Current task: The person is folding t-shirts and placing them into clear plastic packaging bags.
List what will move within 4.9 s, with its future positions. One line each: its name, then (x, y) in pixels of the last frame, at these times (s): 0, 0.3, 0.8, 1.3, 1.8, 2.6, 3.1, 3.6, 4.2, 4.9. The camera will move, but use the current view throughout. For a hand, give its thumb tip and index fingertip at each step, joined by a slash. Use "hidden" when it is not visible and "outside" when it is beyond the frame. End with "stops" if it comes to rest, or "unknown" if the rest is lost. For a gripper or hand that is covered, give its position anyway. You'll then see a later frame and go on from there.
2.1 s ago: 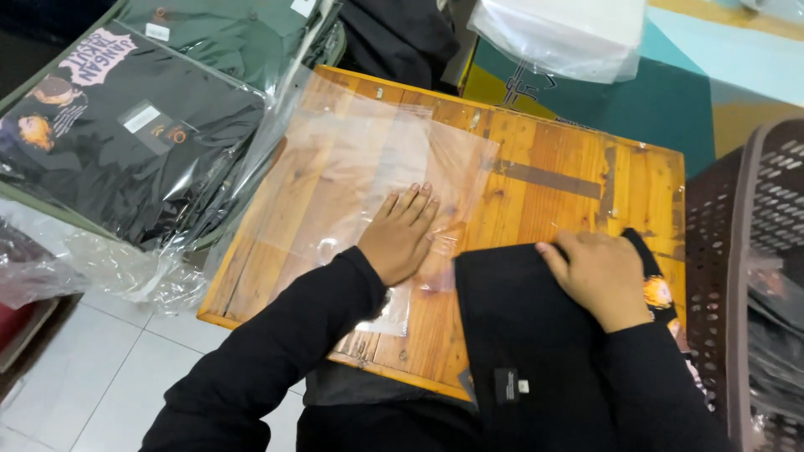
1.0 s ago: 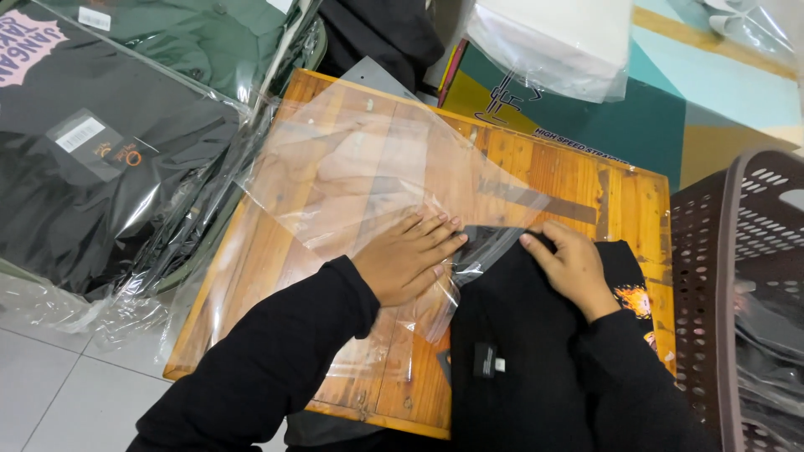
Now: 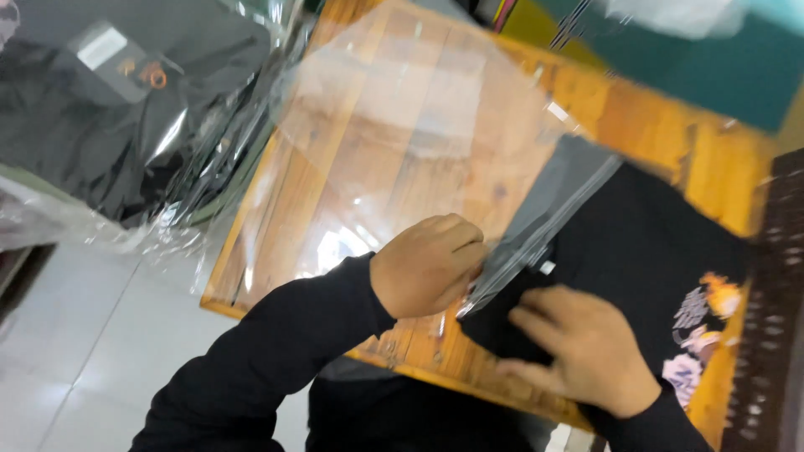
clear plastic packaging bag: (433, 144) (443, 137) (448, 140) (452, 132) (454, 142) (450, 144) (447, 147) (447, 143) (447, 147) (444, 131)
left hand: (470, 271)/(472, 268) (475, 315)/(458, 300) (469, 293)/(461, 305) (473, 292)/(470, 296) (468, 275)/(472, 275) (461, 275)/(469, 280) (459, 276)/(467, 280) (464, 281)/(471, 282) (462, 285)/(469, 288) (451, 276)/(455, 273)
right hand: (505, 342)/(519, 306) (498, 337)/(498, 312) (498, 306)/(499, 287) (475, 301)/(475, 286) (522, 260)/(515, 235) (507, 230)/(524, 215) (542, 260)/(566, 264) (522, 247)/(509, 237) (578, 278)/(575, 291) (487, 227)/(492, 215)

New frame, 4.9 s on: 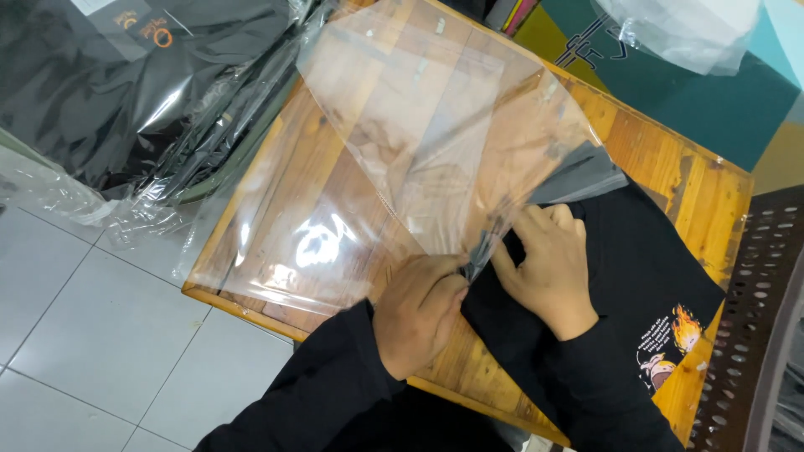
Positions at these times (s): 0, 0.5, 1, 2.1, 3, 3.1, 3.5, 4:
clear plastic packaging bag: (459, 138) (456, 138) (449, 136) (458, 130) (481, 134) (489, 127) stops
black hang tag with barcode: hidden hidden (506, 260) (596, 316) (610, 323) (611, 324) (609, 319) (594, 302)
left hand: (461, 286)/(464, 284) (447, 280)/(455, 278) (445, 276)/(453, 276) (457, 280)/(461, 283) (542, 296)/(551, 296) (542, 287)/(555, 293) (536, 286)/(525, 291) (550, 289)/(548, 292)
right hand: (493, 239)/(499, 228) (530, 249)/(535, 256) (550, 247)/(544, 256) (602, 338)/(602, 317) (653, 343)/(635, 327) (638, 357)/(637, 340) (627, 357)/(627, 344) (685, 340)/(662, 342)

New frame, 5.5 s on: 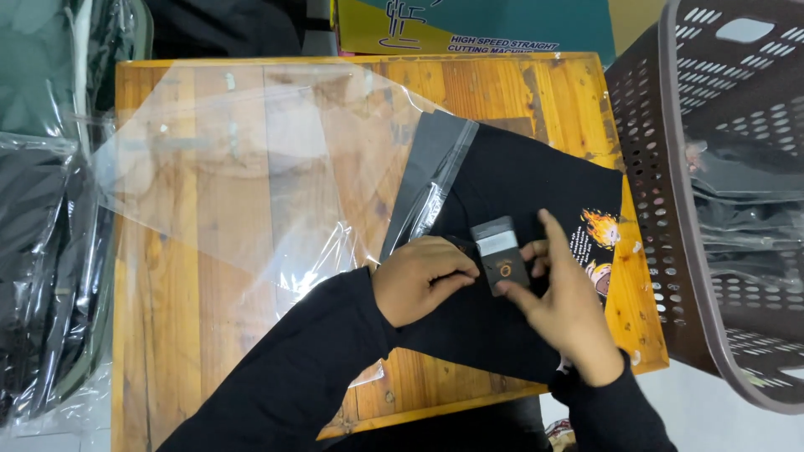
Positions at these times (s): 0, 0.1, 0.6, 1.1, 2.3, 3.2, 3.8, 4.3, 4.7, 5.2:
black hang tag with barcode: (500, 255) (524, 239) (497, 174) (487, 187) (452, 223) (478, 226) (455, 219) stops
left hand: (474, 277)/(479, 275) (470, 272)/(478, 264) (445, 232)/(452, 221) (445, 228)/(451, 218) (446, 231)/(453, 227) (465, 257)/(470, 242) (459, 261)/(445, 216) (457, 253)/(446, 247) (454, 256)/(442, 251) (456, 261)/(441, 254)
right hand: (506, 281)/(530, 219) (516, 266)/(539, 213) (481, 191)/(481, 179) (472, 199)/(468, 200) (451, 227)/(448, 216) (535, 193)/(531, 195) (459, 242)/(457, 215) (468, 247)/(479, 213) (455, 254)/(472, 233) (451, 256)/(457, 242)

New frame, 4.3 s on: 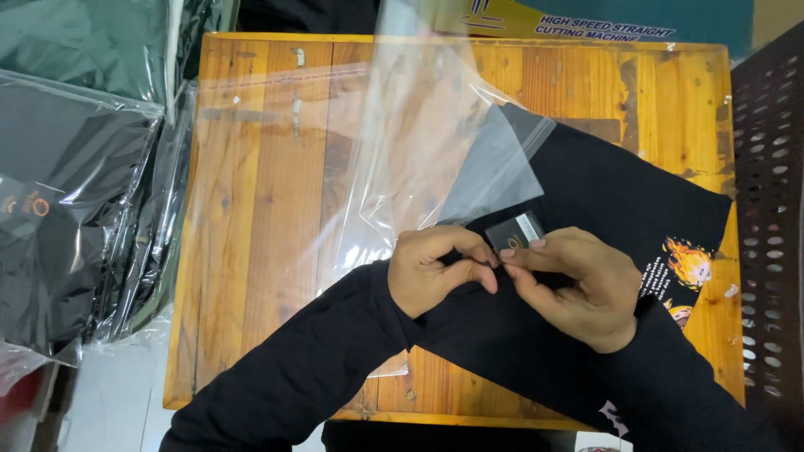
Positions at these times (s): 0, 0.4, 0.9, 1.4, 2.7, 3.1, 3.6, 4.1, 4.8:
left hand: (503, 268)/(492, 258) (499, 269)/(487, 261) (500, 274)/(485, 265) (506, 282)/(491, 267) (506, 285)/(493, 274) (507, 284)/(496, 274) (506, 288)/(494, 271) (507, 290)/(490, 277) (503, 282)/(497, 272)
right hand: (516, 262)/(535, 227) (501, 267)/(523, 248) (496, 269)/(505, 255) (501, 267)/(498, 264) (495, 281)/(497, 277) (488, 278)/(493, 275) (498, 276)/(501, 275) stops

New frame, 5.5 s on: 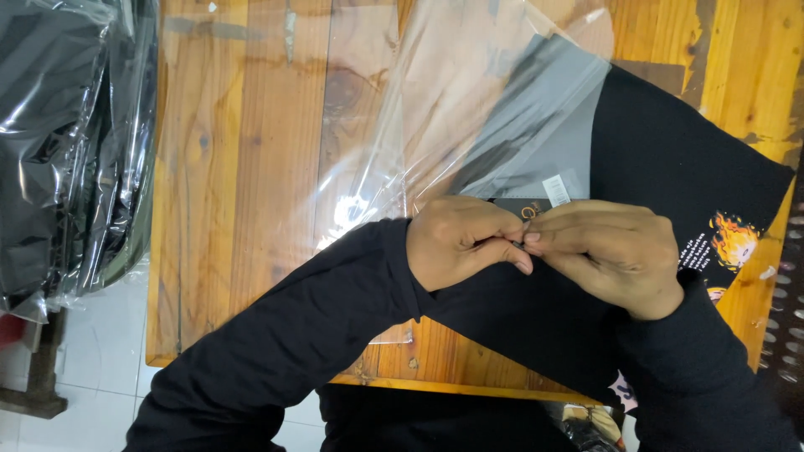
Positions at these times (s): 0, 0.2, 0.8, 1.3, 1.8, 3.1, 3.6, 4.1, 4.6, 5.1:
black hang tag with barcode: (538, 202) (536, 202) (539, 199) (544, 200) (552, 193) (558, 195) stops
left hand: (534, 261)/(523, 254) (533, 260)/(527, 252) (536, 260)/(517, 247) (539, 262)/(525, 233) (534, 237)/(533, 230) (529, 235)/(543, 226) (531, 238)/(537, 235) (531, 234)/(536, 232) (529, 229)/(535, 226) (527, 230)/(531, 226)
right hand: (531, 251)/(531, 245) (530, 252)/(530, 245) (534, 241)/(533, 233) (528, 242)/(522, 235) (555, 218)/(558, 209) (526, 237)/(529, 229) (543, 217)/(539, 217) (546, 208)/(536, 194) (544, 213)/(528, 205) (533, 221)/(526, 204)

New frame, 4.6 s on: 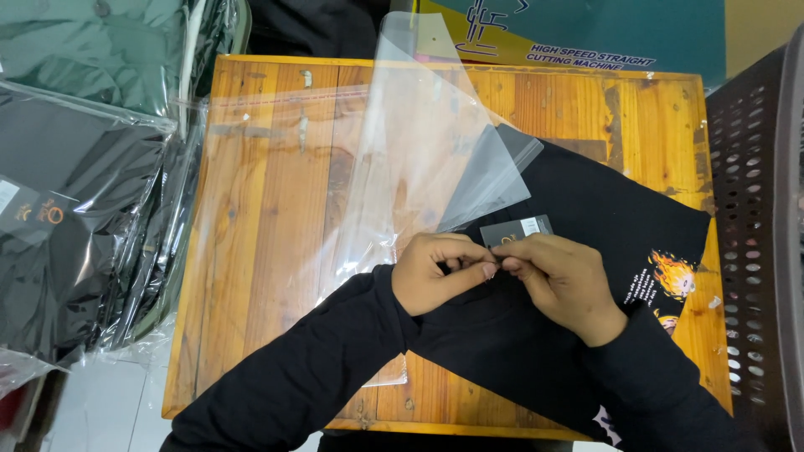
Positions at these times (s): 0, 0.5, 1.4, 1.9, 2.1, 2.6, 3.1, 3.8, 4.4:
left hand: (494, 267)/(499, 265) (493, 268)/(496, 265) (487, 270)/(495, 257) (486, 262)/(491, 249) (490, 263)/(491, 243) (488, 260)/(493, 256) (473, 254)/(473, 259) (491, 263)/(496, 251) (494, 262)/(508, 257)
right hand: (505, 254)/(492, 248) (495, 260)/(488, 246) (491, 266)/(489, 246) (498, 253)/(492, 247) (502, 251)/(492, 256) (499, 261)/(500, 259) (510, 251)/(498, 245) (503, 249)/(500, 246) (500, 265)/(505, 238)

